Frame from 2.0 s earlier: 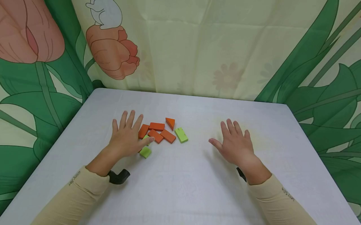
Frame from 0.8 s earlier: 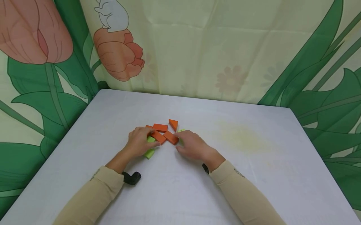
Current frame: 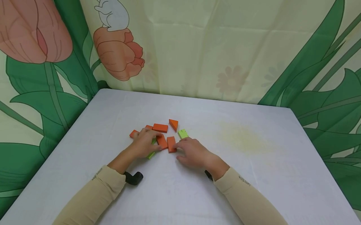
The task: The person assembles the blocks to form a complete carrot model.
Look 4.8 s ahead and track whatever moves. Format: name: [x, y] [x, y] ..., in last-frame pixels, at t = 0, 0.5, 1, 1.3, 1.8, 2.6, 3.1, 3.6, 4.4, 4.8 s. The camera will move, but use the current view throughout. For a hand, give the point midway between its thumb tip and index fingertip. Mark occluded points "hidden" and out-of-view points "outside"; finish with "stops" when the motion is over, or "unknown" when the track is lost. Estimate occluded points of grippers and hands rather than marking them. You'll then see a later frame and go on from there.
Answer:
orange rectangular block: [162, 142] [163, 143] [164, 146] [167, 149] [168, 155] [168, 159] stops
orange rectangular block: [171, 144] [171, 144] [176, 150] [179, 154] [180, 156] [178, 159] stops
green square block: [151, 156] [151, 156] [151, 156] [151, 156] [151, 156] [151, 156] [151, 156] [149, 152] [164, 144] [165, 143]
green square block: [153, 141] [153, 141] [153, 141] [153, 141] [153, 141] [153, 141] [153, 141] [152, 141] [160, 133] [159, 133]
orange square block: hidden hidden hidden hidden [141, 148] [141, 148] [141, 148] [144, 149] [157, 141] [157, 141]
left hand: [163, 142] [164, 143] [166, 147] [168, 150] [170, 156] [170, 160] [154, 152] [151, 151] [163, 142] [156, 135]
right hand: [177, 152] [172, 145] [178, 151] [181, 154] [182, 157] [180, 160] stops

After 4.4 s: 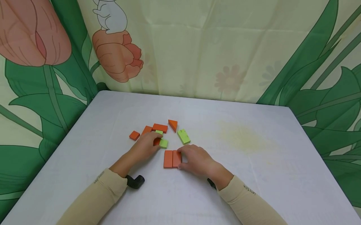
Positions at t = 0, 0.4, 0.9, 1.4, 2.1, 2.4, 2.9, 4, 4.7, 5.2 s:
orange rectangular block: [168, 159] [168, 159] [168, 159] [168, 159] [168, 159] [168, 159] [162, 162] stops
orange rectangular block: [177, 159] [177, 159] [177, 159] [177, 159] [177, 159] [177, 159] [171, 162] stops
orange rectangular block: [146, 131] [146, 131] [146, 136] [147, 153] [159, 159] [159, 159] [154, 161] [151, 164] stops
left hand: [162, 143] [156, 136] [148, 137] [150, 153] [161, 161] [163, 161] [157, 163] [156, 140] [163, 131] [182, 133]
right hand: [179, 160] [179, 160] [179, 160] [179, 160] [179, 161] [179, 161] [173, 165] stops

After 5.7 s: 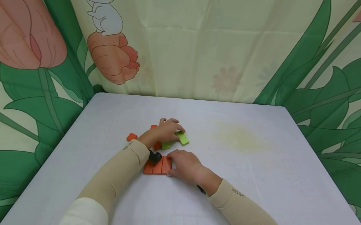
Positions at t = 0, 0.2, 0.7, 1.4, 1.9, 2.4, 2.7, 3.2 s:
green rectangular block: [182, 137] [183, 140] [179, 143] [158, 145] [153, 147] [157, 150] [159, 151] [159, 152]
green square block: [166, 146] [166, 146] [165, 147] [146, 151] hidden hidden hidden hidden
left hand: [183, 136] [182, 138] [177, 142] [156, 146] [151, 149] [155, 151] [157, 152] [158, 152]

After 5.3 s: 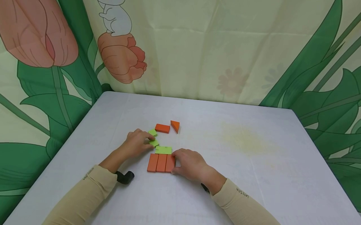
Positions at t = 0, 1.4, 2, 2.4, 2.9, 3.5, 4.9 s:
green square block: [153, 133] [152, 131] [175, 142] stops
left hand: [155, 145] [153, 131] [174, 140] [176, 139] [178, 143] [177, 142] [155, 160]

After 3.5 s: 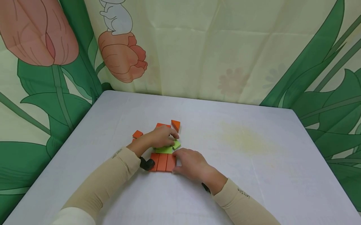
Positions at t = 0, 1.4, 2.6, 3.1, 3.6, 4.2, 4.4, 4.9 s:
orange square block: [136, 143] [136, 143] [136, 143] [136, 143] [136, 143] [136, 143] [135, 145] [136, 155]
left hand: [178, 142] [156, 159] [156, 160] [156, 160] [151, 143] [136, 142] [135, 145] [135, 154]

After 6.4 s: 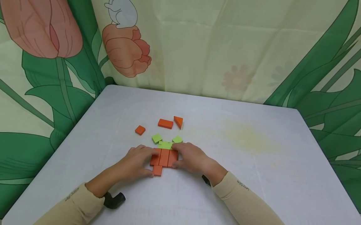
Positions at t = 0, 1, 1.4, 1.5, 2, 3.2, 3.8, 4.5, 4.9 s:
orange square block: [140, 130] [140, 132] [137, 149] [138, 154] [141, 171] [168, 172] stops
left hand: [157, 165] [140, 132] [136, 149] [136, 155] [140, 172] [168, 173] [161, 169] [157, 164] [157, 163]

